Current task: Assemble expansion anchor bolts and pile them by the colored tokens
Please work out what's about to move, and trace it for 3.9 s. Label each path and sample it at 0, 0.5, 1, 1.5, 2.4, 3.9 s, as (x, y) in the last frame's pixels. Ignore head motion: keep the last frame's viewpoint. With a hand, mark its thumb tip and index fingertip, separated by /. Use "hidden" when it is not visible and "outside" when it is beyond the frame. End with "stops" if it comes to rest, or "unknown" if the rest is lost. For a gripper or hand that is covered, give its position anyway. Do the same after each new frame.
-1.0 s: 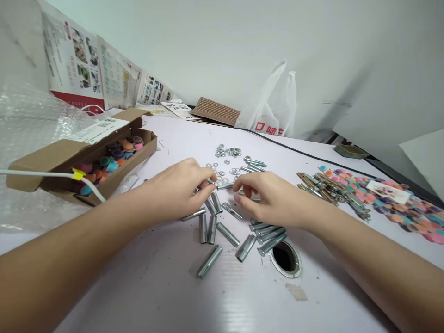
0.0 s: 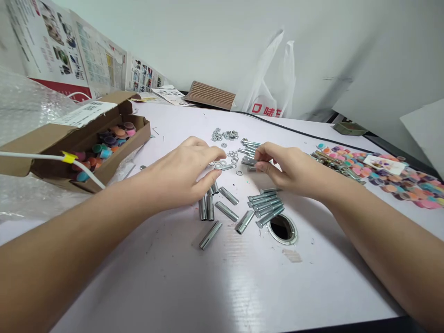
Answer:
silver threaded bolt: (257, 169) (235, 156) (222, 152) (236, 163) (229, 154) hidden
silver expansion sleeve: (228, 195) (228, 195) (225, 194) (260, 136) (234, 133) (229, 165)
left hand: (220, 171)/(225, 159) (226, 166)/(224, 168) (214, 159)/(215, 161) (234, 174)/(235, 170) (238, 164)/(238, 160) (237, 175)/(241, 169)
right hand: (258, 167)/(255, 165) (229, 160)/(238, 144) (230, 200)/(236, 201) (258, 142)/(245, 138) (239, 154)/(230, 140) (223, 152)/(230, 160)

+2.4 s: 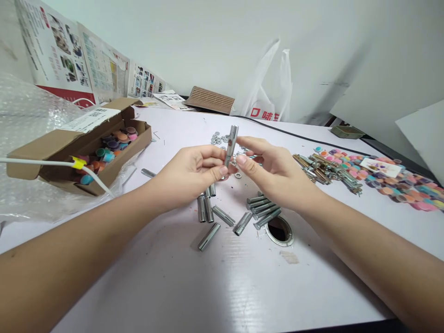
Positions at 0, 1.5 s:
silver expansion sleeve: (232, 140) (227, 169)
left hand: (236, 169)/(237, 165) (235, 180)/(239, 173)
right hand: (236, 160)/(229, 146) (222, 157)/(228, 165)

